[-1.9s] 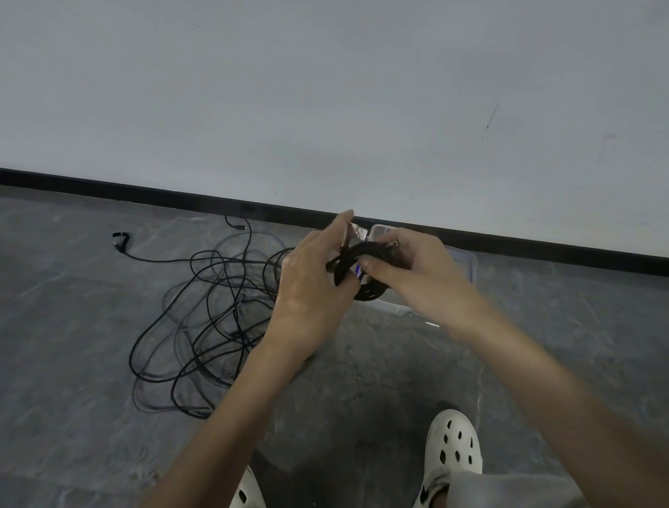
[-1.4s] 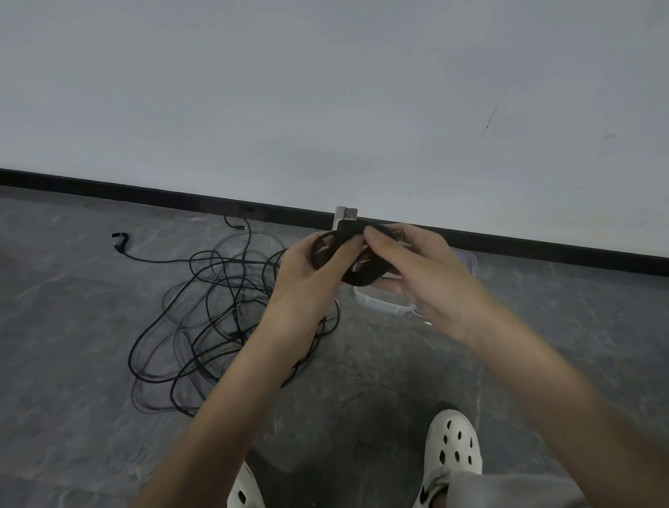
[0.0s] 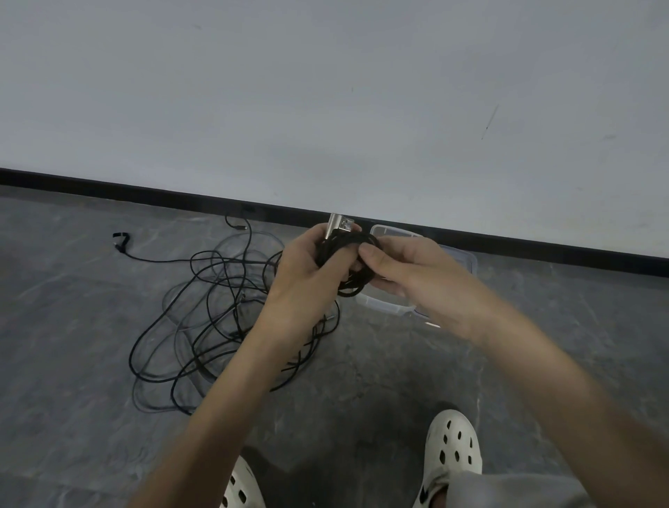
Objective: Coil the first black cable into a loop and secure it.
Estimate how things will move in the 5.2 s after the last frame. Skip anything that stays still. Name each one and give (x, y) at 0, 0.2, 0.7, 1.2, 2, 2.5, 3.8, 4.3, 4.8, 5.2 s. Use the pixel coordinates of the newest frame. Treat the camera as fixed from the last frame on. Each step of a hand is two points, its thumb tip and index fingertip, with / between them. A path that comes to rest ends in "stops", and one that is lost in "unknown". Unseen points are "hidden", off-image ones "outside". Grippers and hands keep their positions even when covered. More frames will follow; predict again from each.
black cable with silver USB plugs: (349, 262) (349, 262) (338, 258) (353, 263) (350, 257) (354, 264) (355, 264) (360, 264) (362, 254) (366, 256)
left hand: (359, 243)/(368, 238) (364, 241)/(370, 230) (332, 221)/(338, 230) (348, 231)/(353, 230) (343, 228)/(343, 243) (350, 233)/(344, 243) (351, 229)/(350, 248) (348, 224)/(362, 247) (356, 237)/(361, 231) (364, 246)/(369, 220)
right hand: (360, 250)/(346, 253) (367, 253)/(355, 241) (362, 247)/(354, 246) (375, 228)/(371, 244) (379, 235)/(372, 224) (371, 243)/(358, 238) (371, 245)/(361, 253) (366, 278)/(368, 232) (371, 246)/(366, 228) (374, 244)/(369, 235)

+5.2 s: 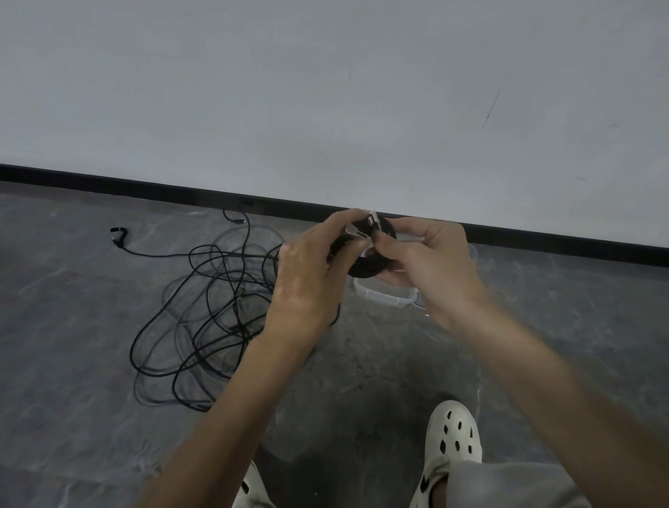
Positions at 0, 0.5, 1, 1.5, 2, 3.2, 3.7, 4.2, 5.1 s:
black cable with silver USB plugs: (365, 247) (368, 249) (345, 246) (354, 247) (354, 248) (366, 268) (396, 294) (391, 322) (385, 323)
left hand: (363, 237)/(368, 210) (367, 245)/(361, 206) (348, 237)/(346, 216) (359, 239)/(351, 232) (366, 227)/(347, 258) (366, 274)/(354, 262) (389, 302)/(388, 290) (382, 333)/(370, 310) (380, 318)/(367, 315)
right hand: (373, 234)/(369, 225) (375, 236)/(369, 221) (362, 222)/(346, 219) (363, 234)/(359, 221) (359, 247)/(357, 234) (383, 259)/(376, 255) (401, 287)/(399, 292) (395, 327)/(396, 318) (388, 323)/(399, 321)

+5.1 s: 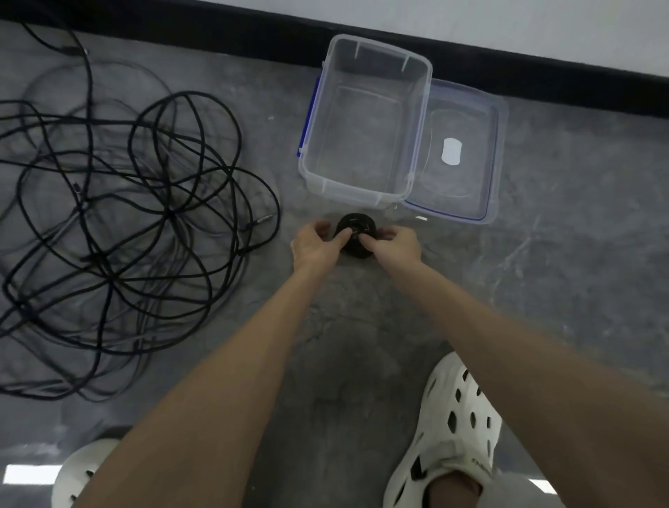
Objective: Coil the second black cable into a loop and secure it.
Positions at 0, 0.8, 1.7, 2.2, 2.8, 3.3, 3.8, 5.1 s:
long black cable: (172, 215) (204, 212) (206, 211) (227, 193) (230, 187) (226, 209) (207, 193) (195, 215)
left hand: (347, 228)/(327, 222) (208, 250)/(218, 243) (207, 285)/(214, 273) (153, 264)/(155, 282) (121, 269)/(143, 266) (122, 260)/(147, 256) (56, 212)/(62, 210) outside
right hand: (360, 236)/(378, 229) (254, 235)/(257, 231) (238, 231)/(225, 189) (148, 226)/(124, 199) (139, 212)/(127, 194) (117, 168)/(132, 181) (104, 124)/(72, 128) (45, 179)/(97, 210)

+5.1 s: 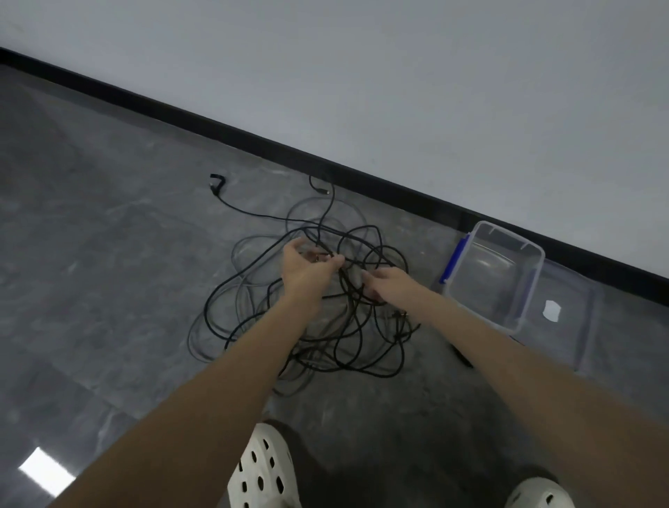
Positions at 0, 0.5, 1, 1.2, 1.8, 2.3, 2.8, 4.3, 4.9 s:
long black cable: (366, 299) (427, 301) (620, 218) (584, 239) outside (581, 339) outside outside outside
left hand: (342, 257)/(307, 237) (365, 193)/(348, 178) (556, 277)/(564, 292) (502, 269)/(521, 304) (453, 293)/(472, 293) (583, 254)/(618, 271) (665, 318)/(643, 338) (551, 211)/(505, 181) outside
right hand: (358, 273)/(360, 289) (422, 211)/(414, 229) (632, 177)/(606, 166) outside outside (649, 252)/(554, 349) (634, 220)/(590, 233) outside/(654, 216) (600, 223)/(599, 272)

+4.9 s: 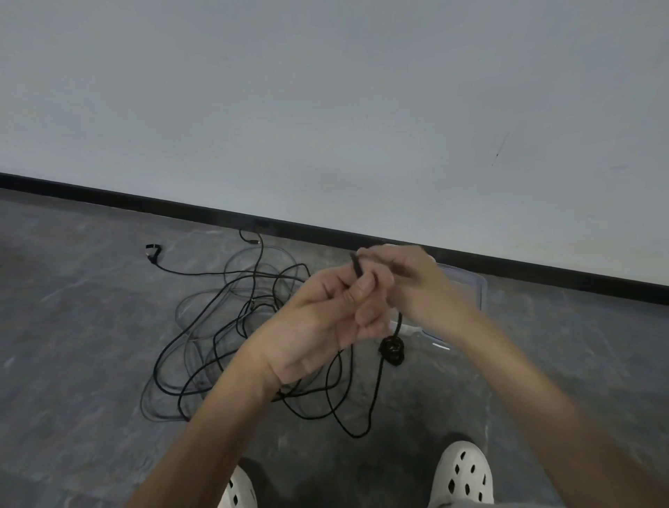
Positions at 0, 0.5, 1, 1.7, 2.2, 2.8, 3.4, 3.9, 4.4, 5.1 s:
long black cable: (397, 325) (356, 304) (309, 313) (363, 309) (328, 289) (328, 300) (357, 323) (337, 292) (304, 264) (340, 306)
left hand: (375, 277)/(402, 286) (373, 286)/(409, 266) (281, 247)/(303, 234) (384, 301)/(413, 330) (344, 268)/(379, 263) (312, 246)/(332, 240) (382, 300)/(407, 340) (349, 251)/(387, 257) (296, 223)/(322, 207) (352, 249)/(376, 312)
right hand: (356, 260)/(355, 286) (347, 318)/(343, 314) (322, 332)/(307, 343) (367, 249)/(362, 257) (338, 310)/(340, 322) (338, 326)/(341, 343) (374, 247)/(366, 266) (344, 300)/(340, 322) (322, 330)/(294, 317) (365, 265)/(355, 300)

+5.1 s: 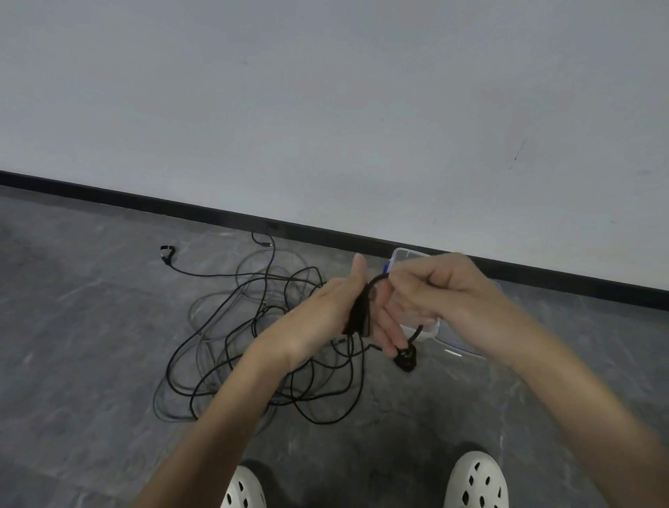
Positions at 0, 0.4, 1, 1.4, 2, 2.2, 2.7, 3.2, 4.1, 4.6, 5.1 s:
long black cable: (360, 312) (382, 331) (329, 267) (327, 258) (364, 325) (374, 338) (336, 264) (320, 265) (370, 318) (316, 252) (306, 241)
left hand: (373, 255)/(395, 318) (408, 310)/(427, 337) (323, 225)/(350, 226) (351, 255)/(369, 265) (400, 292)/(393, 352) (409, 300)/(417, 352) (331, 223)/(359, 225) (326, 230)/(351, 234) (393, 276)/(420, 314) (307, 215)/(333, 214) (330, 229)/(354, 237)
right hand: (387, 270)/(376, 306) (386, 262)/(376, 271) (324, 308)/(313, 331) (356, 325)/(345, 333) (406, 272)/(399, 289) (396, 257)/(386, 269) (339, 299)/(329, 320) (371, 306)/(363, 326) (367, 271)/(359, 298) (336, 327)/(332, 348) (393, 316)/(402, 336)

